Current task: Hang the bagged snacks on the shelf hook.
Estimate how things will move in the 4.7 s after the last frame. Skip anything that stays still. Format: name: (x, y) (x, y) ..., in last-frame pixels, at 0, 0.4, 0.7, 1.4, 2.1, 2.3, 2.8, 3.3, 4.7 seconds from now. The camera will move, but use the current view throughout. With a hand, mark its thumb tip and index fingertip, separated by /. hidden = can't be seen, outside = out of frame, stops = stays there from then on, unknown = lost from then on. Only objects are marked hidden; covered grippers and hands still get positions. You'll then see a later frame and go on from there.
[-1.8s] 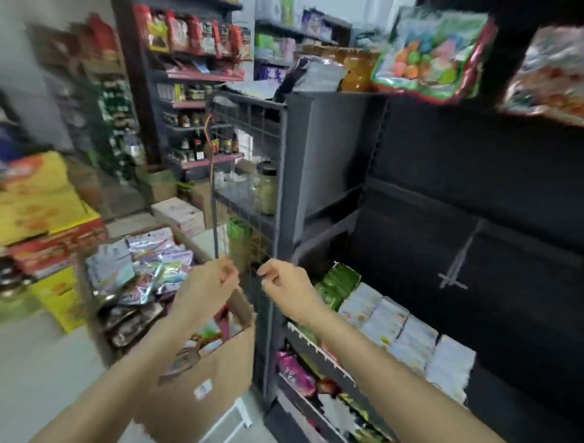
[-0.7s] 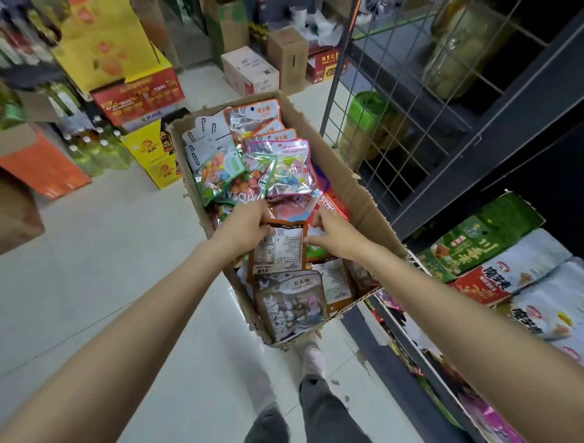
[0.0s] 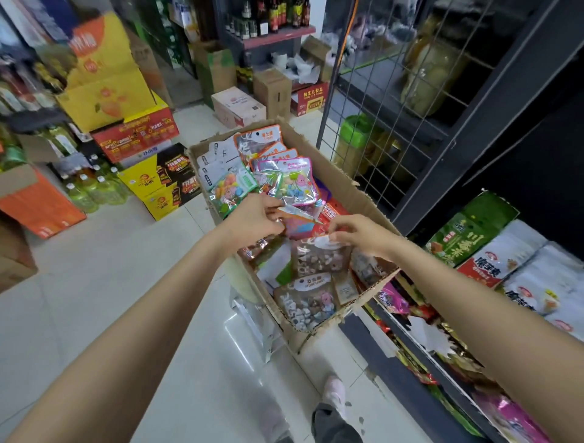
orange-edged stone candy bag: (320, 256) (388, 187) outside hidden hidden hidden hidden hidden hidden
orange-edged stone candy bag: (296, 215) (397, 129) outside hidden hidden hidden hidden hidden hidden
left hand: (284, 225)/(288, 210) (351, 137)/(357, 147) outside unknown
right hand: (329, 235)/(333, 240) (424, 156)/(426, 165) outside unknown

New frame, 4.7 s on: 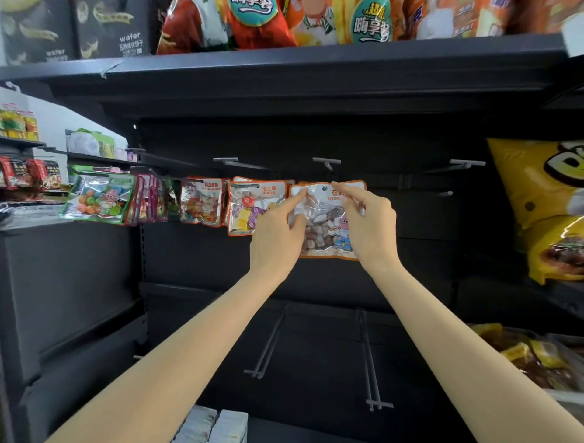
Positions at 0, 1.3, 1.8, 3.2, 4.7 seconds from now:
orange-edged stone candy bag: (325, 221) (325, 211) (316, 206) stops
orange-edged stone candy bag: hidden hidden hidden outside (33, 345)
orange-edged stone candy bag: hidden hidden hidden outside (110, 299)
left hand: (297, 211)/(302, 186) (296, 215)/(293, 192) (31, 342)/(35, 343) outside (86, 278)/(94, 288)
right hand: (350, 196)/(338, 179) (320, 217)/(315, 208) (72, 339)/(59, 341) outside (117, 302)/(131, 280)

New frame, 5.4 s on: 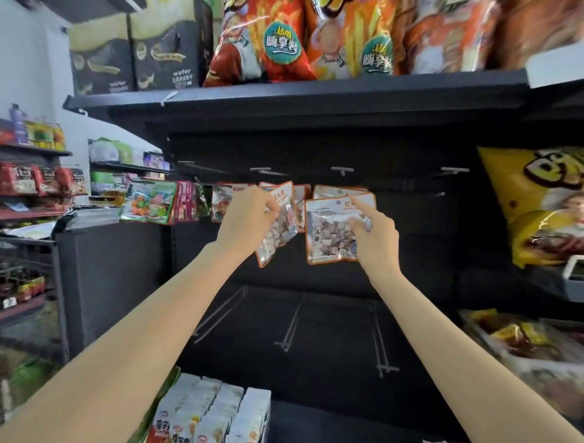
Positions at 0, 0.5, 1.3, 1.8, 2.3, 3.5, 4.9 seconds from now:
orange-edged stone candy bag: (278, 224) (291, 216) (328, 224) (343, 214) (341, 215) hidden hidden
orange-edged stone candy bag: (338, 229) (336, 216) hidden hidden hidden hidden hidden
left hand: (274, 205)/(278, 205) (283, 196)/(287, 196) (327, 207)/(329, 204) (333, 211)/(327, 183) (330, 218)/(327, 190) (57, 366)/(66, 362) outside
right hand: (356, 215)/(356, 192) (351, 208)/(356, 183) (336, 210)/(344, 172) (357, 205)/(362, 176) (346, 210)/(359, 177) (96, 356)/(85, 361) outside

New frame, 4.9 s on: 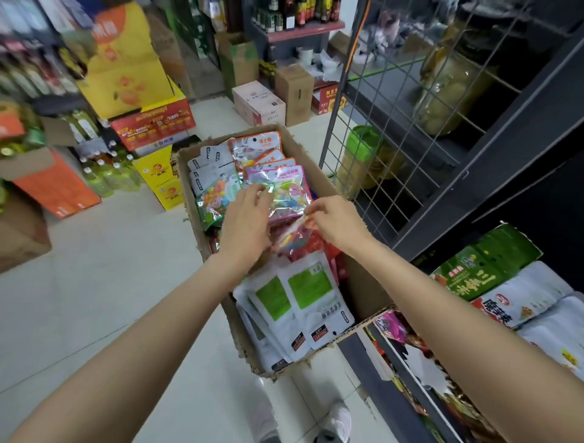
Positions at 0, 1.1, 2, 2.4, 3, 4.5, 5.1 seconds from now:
orange-edged bag of yellow and red candy: (294, 235) (475, 164) hidden hidden hidden hidden hidden
green-edged fruit candy bag: (217, 199) (378, 140) hidden hidden hidden hidden hidden
left hand: (255, 220)/(264, 193) (402, 77)/(430, 55) unknown
right hand: (316, 215)/(305, 218) (533, 104)/(540, 119) unknown

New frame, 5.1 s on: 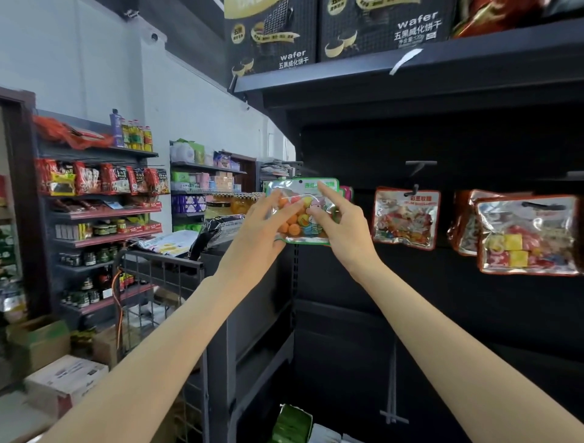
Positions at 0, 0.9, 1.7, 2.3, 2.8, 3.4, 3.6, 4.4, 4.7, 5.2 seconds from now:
green-edged fruit candy bag: (302, 212) (311, 215) (330, 203) (330, 203) (330, 203) (330, 203) (330, 203) (330, 203) (330, 203) hidden
green-edged fruit candy bag: hidden hidden hidden outside outside (102, 403) (209, 332) (294, 211) (301, 206) (306, 210)
pink-edged pastel candy bag: hidden hidden hidden outside outside (150, 389) (256, 308) (344, 242) (349, 242) (351, 241)
left hand: (276, 238)/(300, 198) (290, 238)/(305, 201) (117, 370)/(125, 369) outside outside (150, 404)/(151, 319) (241, 346)/(219, 272) (299, 238)/(302, 191) (305, 233)/(310, 189) (304, 236)/(310, 190)
right hand: (310, 205)/(319, 179) (315, 230)/(319, 195) (151, 368)/(139, 371) outside outside (133, 378)/(149, 382) (230, 310)/(234, 314) (357, 226)/(351, 209) (361, 230)/(353, 212) (361, 229)/(353, 210)

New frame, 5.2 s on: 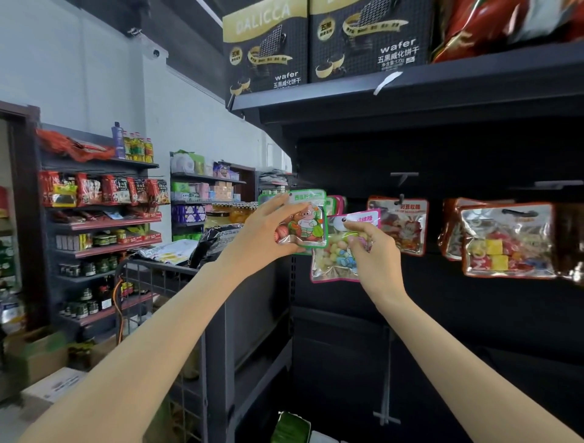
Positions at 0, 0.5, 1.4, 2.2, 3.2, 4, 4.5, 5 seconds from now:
green-edged fruit candy bag: (299, 219) (302, 214) (296, 221) hidden (337, 221) hidden hidden hidden
pink-edged pastel candy bag: (342, 248) (342, 247) (346, 235) (292, 221) (298, 223) hidden hidden hidden
left hand: (298, 244)/(304, 200) (304, 240)/(308, 196) (305, 247)/(312, 209) (280, 214)/(277, 197) (172, 313)/(175, 303) outside outside outside/(16, 438)
right hand: (352, 236)/(344, 218) (352, 236)/(344, 218) (359, 221)/(350, 206) (302, 209)/(305, 189) (208, 308)/(196, 308) outside outside outside/(98, 423)

